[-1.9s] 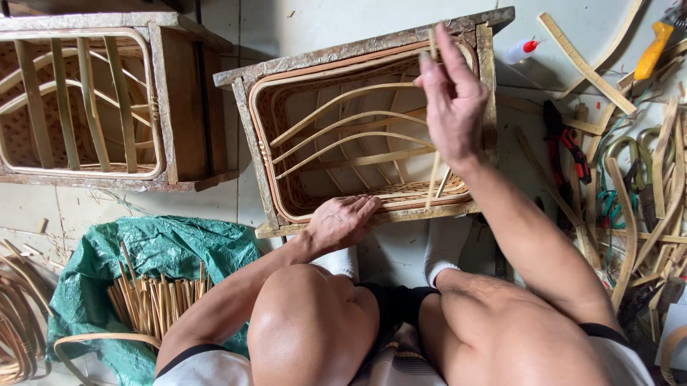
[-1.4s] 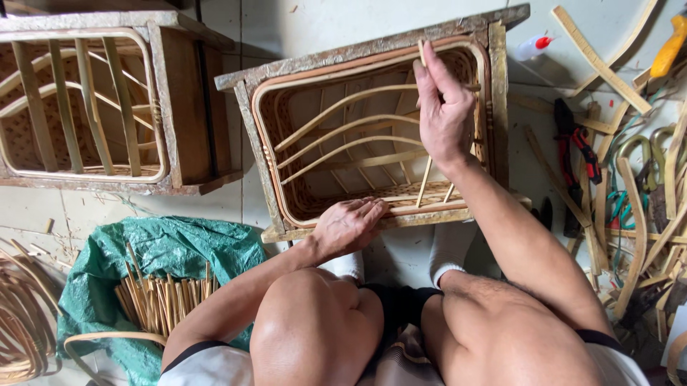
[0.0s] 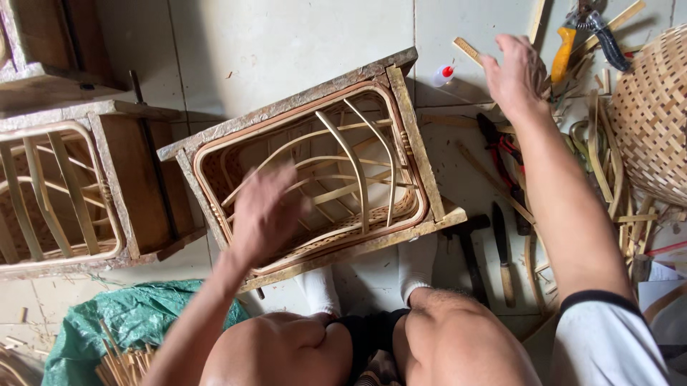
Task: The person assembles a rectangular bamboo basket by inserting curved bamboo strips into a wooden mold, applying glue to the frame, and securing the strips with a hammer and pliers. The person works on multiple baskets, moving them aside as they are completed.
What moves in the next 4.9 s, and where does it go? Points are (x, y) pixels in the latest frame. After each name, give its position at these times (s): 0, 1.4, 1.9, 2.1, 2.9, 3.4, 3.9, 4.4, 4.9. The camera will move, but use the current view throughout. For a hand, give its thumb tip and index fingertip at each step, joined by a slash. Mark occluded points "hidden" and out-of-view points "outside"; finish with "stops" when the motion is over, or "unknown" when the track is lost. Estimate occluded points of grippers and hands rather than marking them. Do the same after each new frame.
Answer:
wooden mold with bamboo basket: (311, 177) (315, 160) (316, 162) (313, 158) (305, 171) (305, 153) (310, 152) (309, 152) (317, 152)
bamboo strip: (492, 66) (319, 156) (331, 160) (325, 165) (316, 150) stops
bamboo strip: (537, 21) (537, 21) (537, 21) (537, 21) (522, 42) (499, 111) (295, 166) (286, 169) (291, 174)
left hand: (314, 196)/(293, 163) (324, 261)/(319, 238) (284, 114)/(276, 80) (280, 117)/(288, 86) (288, 284)/(271, 247) (300, 272)/(284, 249) (303, 272)/(298, 245) (304, 268)/(295, 242) (247, 126)/(244, 98)
right hand: (482, 56)/(495, 37) (305, 123)/(297, 96) (299, 123)/(297, 103) (287, 122)/(287, 108) (507, 85)/(490, 78) (523, 25)/(508, 20) (272, 135)/(265, 109) (265, 133)/(251, 110) (255, 136)/(252, 120)

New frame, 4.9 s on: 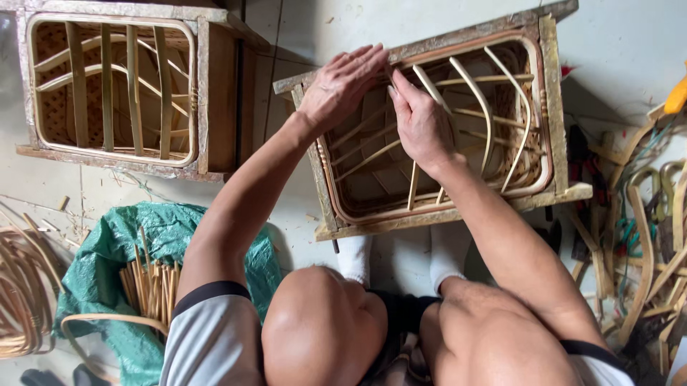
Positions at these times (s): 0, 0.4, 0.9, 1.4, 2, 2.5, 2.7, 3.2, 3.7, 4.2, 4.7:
wooden mold with bamboo basket: (429, 127) (421, 125) (433, 132) (432, 131) (428, 134) (449, 134) (445, 126) (439, 125) (448, 119) (442, 119) (441, 133)
bamboo strip: (596, 140) (596, 140) (596, 140) (572, 154) outside (436, 162) (405, 138) (385, 134) (390, 145) (385, 140) (382, 168)
left hand: (375, 77)/(391, 46) (360, 73)/(389, 54) (373, 72)/(399, 59) (365, 242)/(386, 225) (363, 241)/(365, 209) (374, 240)/(368, 216) (368, 236)/(364, 213) (368, 230)/(360, 200) (342, 79)/(363, 52) (334, 80)/(361, 62) (367, 243)/(385, 223)
right hand: (393, 89)/(393, 72) (392, 88)/(388, 78) (384, 98)/(387, 105) (599, 175)/(612, 158) (487, 351)/(483, 331) (436, 86)/(430, 68) (384, 71)/(387, 46) (366, 76)/(368, 50) (366, 91)/(366, 77) (374, 101)/(370, 75) (445, 157)/(447, 131)

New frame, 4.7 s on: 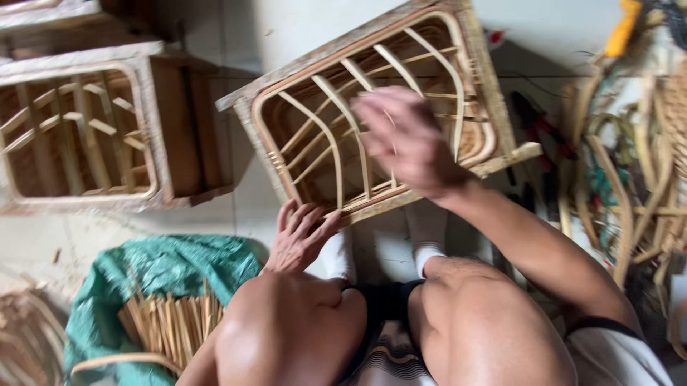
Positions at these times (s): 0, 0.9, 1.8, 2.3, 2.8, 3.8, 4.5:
wooden mold with bamboo basket: (376, 116) (366, 136) (353, 142) (369, 143) (362, 133) (350, 148) (365, 121)
dark hammer: (502, 212) (502, 212) (502, 212) (495, 259) (402, 280) (516, 219) (360, 243)
left hand: (332, 240)/(342, 215) (314, 267)/(320, 243) (324, 251)/(337, 228) (317, 251)/(329, 228) (316, 252)/(330, 227) (309, 242)/(281, 214) (254, 213)/(268, 195)
right hand: (376, 135)/(369, 110) (538, 228)/(543, 222) (527, 185)/(528, 190) (488, 264)/(500, 249) (444, 255)/(430, 230) (529, 220)/(527, 198) (420, 240)/(403, 213)

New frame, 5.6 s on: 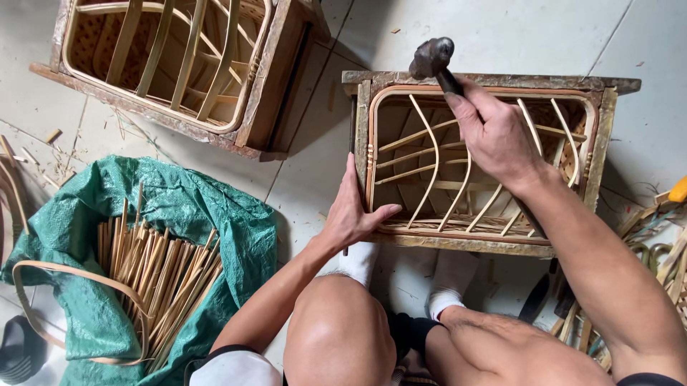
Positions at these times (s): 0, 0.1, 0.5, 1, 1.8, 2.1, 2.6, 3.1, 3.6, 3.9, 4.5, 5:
wooden mold with bamboo basket: (481, 163) (484, 160) (475, 158) (465, 153) (465, 155) (458, 156) (448, 158) (442, 152) (466, 133) (466, 133) (451, 146) (451, 142)
dark hammer: (456, 91) (444, 94) (508, 71) (546, 92) (497, 83) (629, 92) (632, 109) (673, 219) (606, 315) (627, 320) (595, 314) (595, 314)
red and black pliers: (601, 246) (601, 246) (601, 246) (601, 246) (601, 246) (601, 246) (601, 246) (601, 246) (601, 246) (601, 246) (591, 234) (638, 231)
left hand: (388, 207)/(344, 155) (391, 202)/(350, 151) (381, 198)/(351, 149) (377, 196)/(348, 146) (376, 195)/(348, 146) (373, 197)/(345, 148) (373, 193)/(348, 144) (375, 191)/(349, 140) (495, 30)/outside (564, 46)/(570, 11) (546, 89)/(552, 59) (521, 23)/(495, 49)
right hand: (453, 98)/(443, 78) (447, 105)/(437, 80) (500, 79)/(489, 92) (542, 101)/(530, 108) (496, 93)/(482, 72) (614, 97)/(597, 104) (621, 106)/(598, 117) (645, 217)/(629, 223) (582, 314)/(599, 317) (596, 305)/(620, 303) (565, 251)/(593, 246) (610, 240)/(612, 240)

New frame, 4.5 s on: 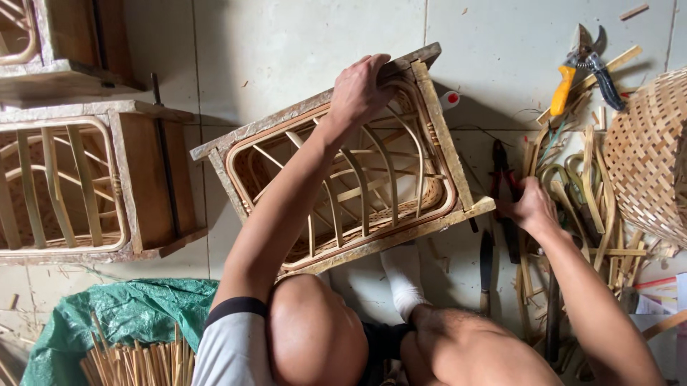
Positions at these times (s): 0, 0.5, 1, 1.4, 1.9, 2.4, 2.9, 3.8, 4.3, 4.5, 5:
wooden mold with bamboo basket: (341, 172) (340, 168) (332, 161) (330, 158) (331, 161) (317, 170) (343, 162) (324, 156) (309, 156) stops
red and black pliers: (505, 184) (523, 172) (372, 113) (356, 94) (372, 96) (409, 87) (503, 164) (417, 168) stops
glue bottle with red cap: (449, 101) (449, 101) (449, 101) (449, 101) (449, 101) (449, 101) (449, 101) (453, 52) (275, 109) (269, 108) (264, 107)
left hand: (394, 89)/(385, 62) (340, 49)/(337, 74) (355, 30)/(345, 71) (350, 27)/(345, 70) (351, 28)/(346, 71) (308, 47)/(314, 37) (282, 245)/(234, 223) (215, 197)/(189, 173) (220, 175)/(173, 144) stops
right hand: (498, 204)/(521, 187) (522, 182)/(526, 180) (433, 146)/(421, 129) (409, 115)/(407, 111) (418, 116)/(420, 120) (456, 106)/(457, 108) (504, 182)/(520, 170) (436, 72)/(451, 55) (270, 126)/(261, 100) (264, 125)/(253, 98) (262, 121)/(250, 98)

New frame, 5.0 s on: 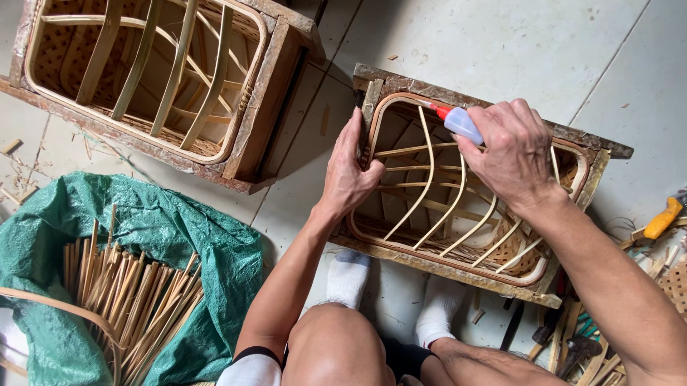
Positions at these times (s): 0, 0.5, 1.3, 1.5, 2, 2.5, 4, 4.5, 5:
wooden mold with bamboo basket: (467, 188) (465, 187) (464, 185) (463, 184) (456, 184) (450, 184) (439, 191) stops
glue bottle with red cap: (459, 122) (498, 132) (537, 148) (537, 146) (567, 155) (606, 172) (567, 237) (551, 267) (544, 295)
right hand: (461, 139)/(471, 114) (497, 149)/(510, 124) (532, 162)/(549, 140) (534, 161)/(551, 139) (564, 168)/(580, 147) (597, 185)/(621, 169) (580, 238)/(559, 244) (558, 271)/(544, 276) (550, 298)/(538, 299)

